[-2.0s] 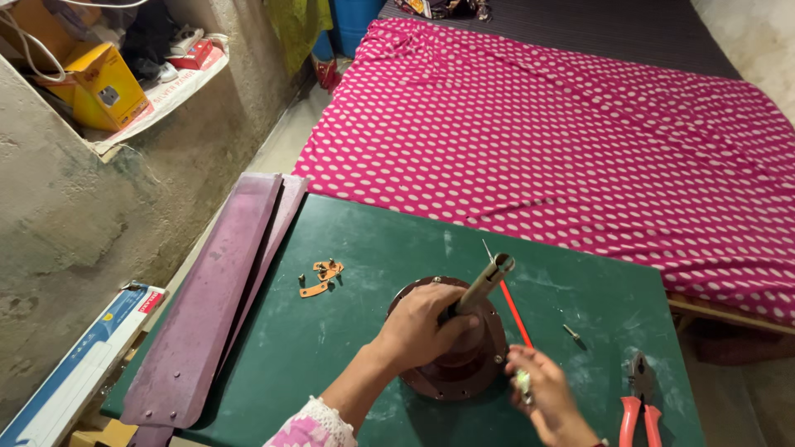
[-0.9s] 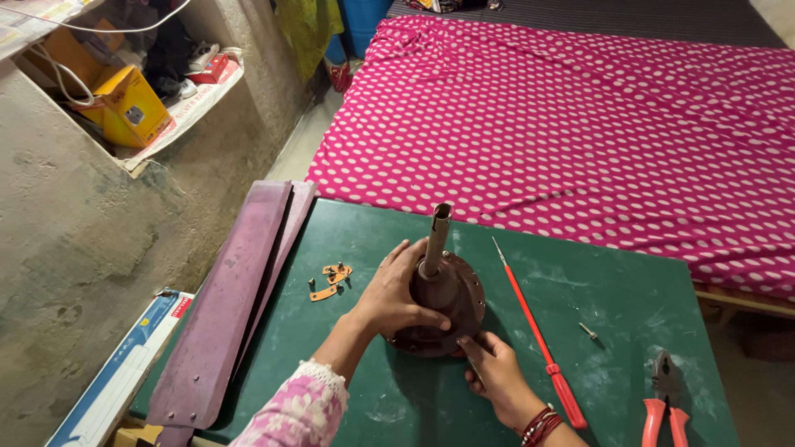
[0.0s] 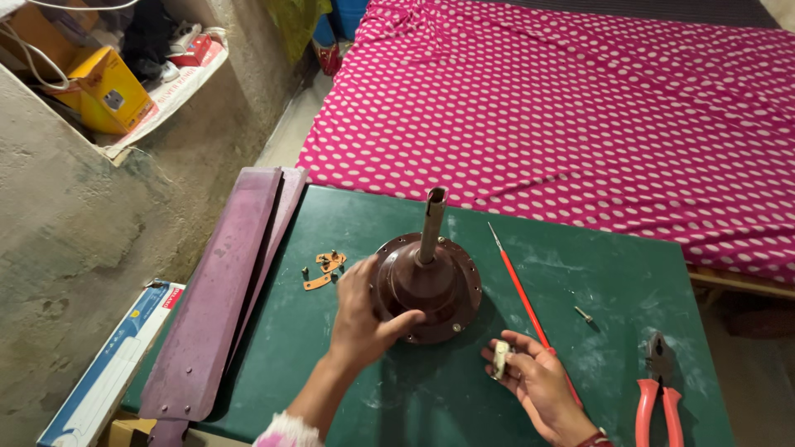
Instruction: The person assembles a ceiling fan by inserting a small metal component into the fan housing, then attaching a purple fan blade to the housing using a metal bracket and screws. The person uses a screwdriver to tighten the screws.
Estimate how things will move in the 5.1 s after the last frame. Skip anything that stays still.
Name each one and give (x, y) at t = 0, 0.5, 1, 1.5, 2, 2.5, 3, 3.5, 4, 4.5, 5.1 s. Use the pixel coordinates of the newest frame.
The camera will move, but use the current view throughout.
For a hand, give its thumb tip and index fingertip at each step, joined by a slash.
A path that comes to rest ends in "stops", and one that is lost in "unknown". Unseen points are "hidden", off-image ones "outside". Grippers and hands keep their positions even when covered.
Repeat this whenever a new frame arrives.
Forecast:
brown fan motor housing with downrod: (425, 286) (418, 278) (418, 278) (418, 278) (418, 278) (418, 278) (418, 278) (418, 278) (418, 278) (407, 280) (457, 290)
metal shackle plate with bolt: (497, 360) (469, 367) (488, 383) (492, 383) (500, 384) (492, 387) (483, 382) (478, 388) (424, 381) (350, 299) (399, 294)
dark rubber bushing: hidden (477, 365) (498, 382) (499, 375) (508, 379) (501, 375) (493, 376) (488, 381) (430, 372) hidden hidden
flat metal shackle plate: (502, 356) (487, 371) (508, 389) (506, 389) (516, 387) (504, 392) (495, 392) (489, 398) (434, 384) (354, 295) (403, 289)
small metal nut: hidden (492, 368) hidden hidden hidden hidden hidden hidden (442, 376) hidden hidden
left hand: (422, 318)/(375, 255) (481, 386)/(481, 348) (491, 394)/(499, 367) (502, 385)/(502, 366) (505, 388)/(494, 374) (502, 376)/(493, 374) (492, 382)/(483, 371) (487, 387)/(478, 385) (426, 373)/(419, 371) (340, 289)/(343, 288) (391, 282)/(396, 285)
right hand: (511, 352)/(502, 335) (510, 376)/(497, 362) (519, 380)/(502, 404) (513, 383)/(510, 395) (522, 373)/(513, 399) (513, 386)/(510, 386) (513, 380)/(503, 385) (506, 389)/(495, 392) (460, 320)/(473, 298) (404, 238)/(412, 227) (467, 242)/(472, 239)

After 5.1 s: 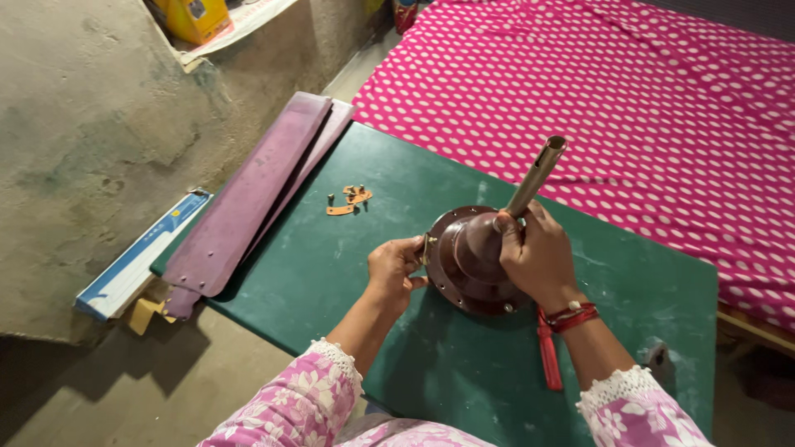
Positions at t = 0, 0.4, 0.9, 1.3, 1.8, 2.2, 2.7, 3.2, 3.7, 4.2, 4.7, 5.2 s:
brown fan motor housing with downrod: (479, 257) (507, 272) stops
metal shackle plate with bolt: (422, 252) (443, 264) (404, 272) (384, 265) (377, 264) (380, 265) (380, 266) (375, 271) stops
dark rubber bushing: hidden hidden (411, 265) (393, 259) (388, 257) (392, 257) (391, 259) (387, 264) stops
flat metal shackle plate: (427, 248) (449, 260) (413, 278) (390, 271) (387, 269) (389, 270) (389, 271) (385, 276) stops
small metal nut: hidden hidden (422, 270) (403, 264) (399, 264) (405, 267) (402, 268) stops
left hand: (418, 239)/(421, 243) (441, 252)/(441, 253) (406, 267)/(402, 261) (387, 262)/(384, 257) (383, 255)/(381, 253) (388, 256)/(385, 254) (387, 259)/(383, 256) (380, 265)/(379, 261) stops
right hand: (502, 214)/(508, 213) (529, 236)/(542, 236) (439, 276)/(432, 277) (409, 263)/(402, 266) (407, 259)/(401, 265) (413, 262)/(409, 266) (413, 262)/(407, 267) (410, 265)/(403, 271) (407, 267)/(401, 275) (406, 271)/(401, 275) (404, 272)/(403, 275) (404, 275)/(409, 271)

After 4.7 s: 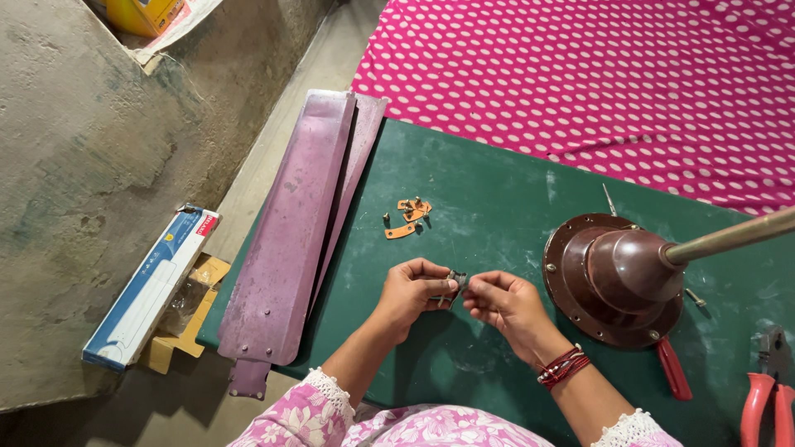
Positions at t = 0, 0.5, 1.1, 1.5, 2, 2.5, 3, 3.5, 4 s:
flat metal shackle plate: (457, 293) (457, 294) (462, 291) (462, 293) (461, 293) (461, 292) (452, 289) (471, 291) (474, 291)
right hand: (477, 281)/(470, 283) (477, 284)/(477, 278) (478, 290)/(475, 278) (482, 288)/(476, 277) (483, 285)/(474, 282) (483, 284)/(473, 280) (480, 299)/(475, 279) (469, 295)/(468, 276) (470, 296)/(470, 280)

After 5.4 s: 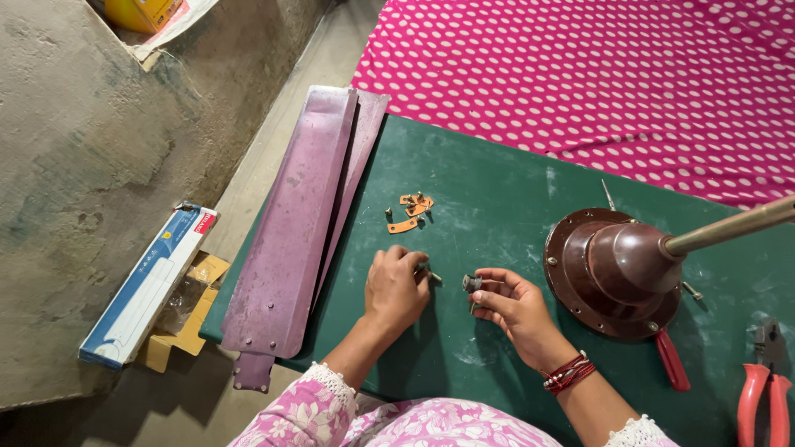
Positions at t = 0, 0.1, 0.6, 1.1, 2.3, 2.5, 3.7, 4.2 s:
dark rubber bushing: (472, 283) (470, 283) (465, 285) (459, 286) (457, 302) (461, 303) (467, 326) (467, 326)
flat metal shackle plate: (481, 288) (480, 288) (476, 291) (484, 294) (479, 305) (478, 306) (508, 308) (482, 293)
left hand: (428, 270)/(425, 257) (438, 275)/(433, 254) (463, 289)/(466, 281) (448, 282)/(465, 277) (454, 290)/(455, 295) (441, 270)/(442, 291) (424, 275)/(423, 247) (436, 281)/(428, 272)
right hand: (480, 293)/(476, 276) (479, 292)/(474, 275) (472, 296)/(468, 278) (489, 283)/(481, 270) (466, 308)/(458, 297) (472, 304)/(463, 298) (508, 292)/(499, 287) (512, 276)/(515, 268)

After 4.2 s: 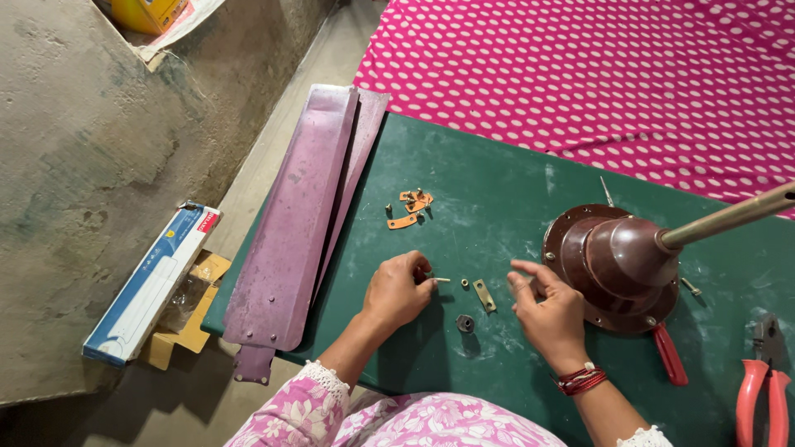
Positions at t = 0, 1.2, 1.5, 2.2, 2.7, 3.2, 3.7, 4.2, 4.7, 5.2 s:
metal shackle plate with bolt: (434, 279) (438, 291) (431, 283) (458, 293) (459, 291) (460, 295) (460, 298) (458, 300) (436, 308) (439, 307)
dark rubber bushing: (466, 324) (468, 322) (483, 299) (483, 297) (480, 296) (475, 294) (473, 295) (468, 298) (445, 296) (448, 298)
left hand: (433, 279)/(425, 271) (432, 286)/(427, 281) (424, 279)/(422, 276) (452, 289)/(449, 290) (451, 287)/(451, 285) (456, 293)/(463, 286) (460, 288)/(458, 285) (468, 299)/(458, 295) (436, 291)/(431, 294) (439, 293)/(434, 297)
right hand: (509, 274)/(512, 266) (465, 330)/(466, 313) (488, 305)/(479, 287) (490, 306)/(488, 292) (489, 308)/(493, 292) (484, 307)/(484, 289) (489, 305)/(482, 292) (484, 311)/(477, 297) (479, 311)/(490, 295) (483, 308)/(489, 311)

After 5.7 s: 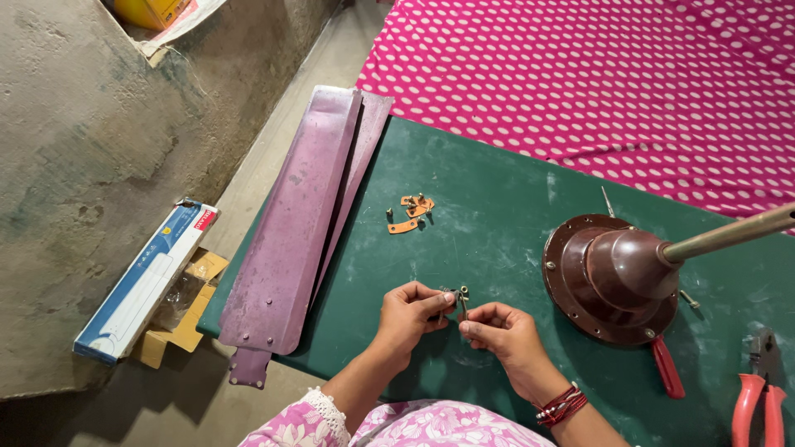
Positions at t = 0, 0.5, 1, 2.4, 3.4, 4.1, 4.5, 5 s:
small metal nut: (463, 289) (463, 289) (463, 289) (465, 291) (462, 301) (465, 307) stops
right hand: (466, 324)/(467, 318) (471, 322)/(463, 308) (469, 321)/(460, 309) (469, 295)/(468, 287) (467, 310)/(464, 299) (468, 312)/(467, 300) (467, 312)/(465, 300) (463, 309)/(466, 314)

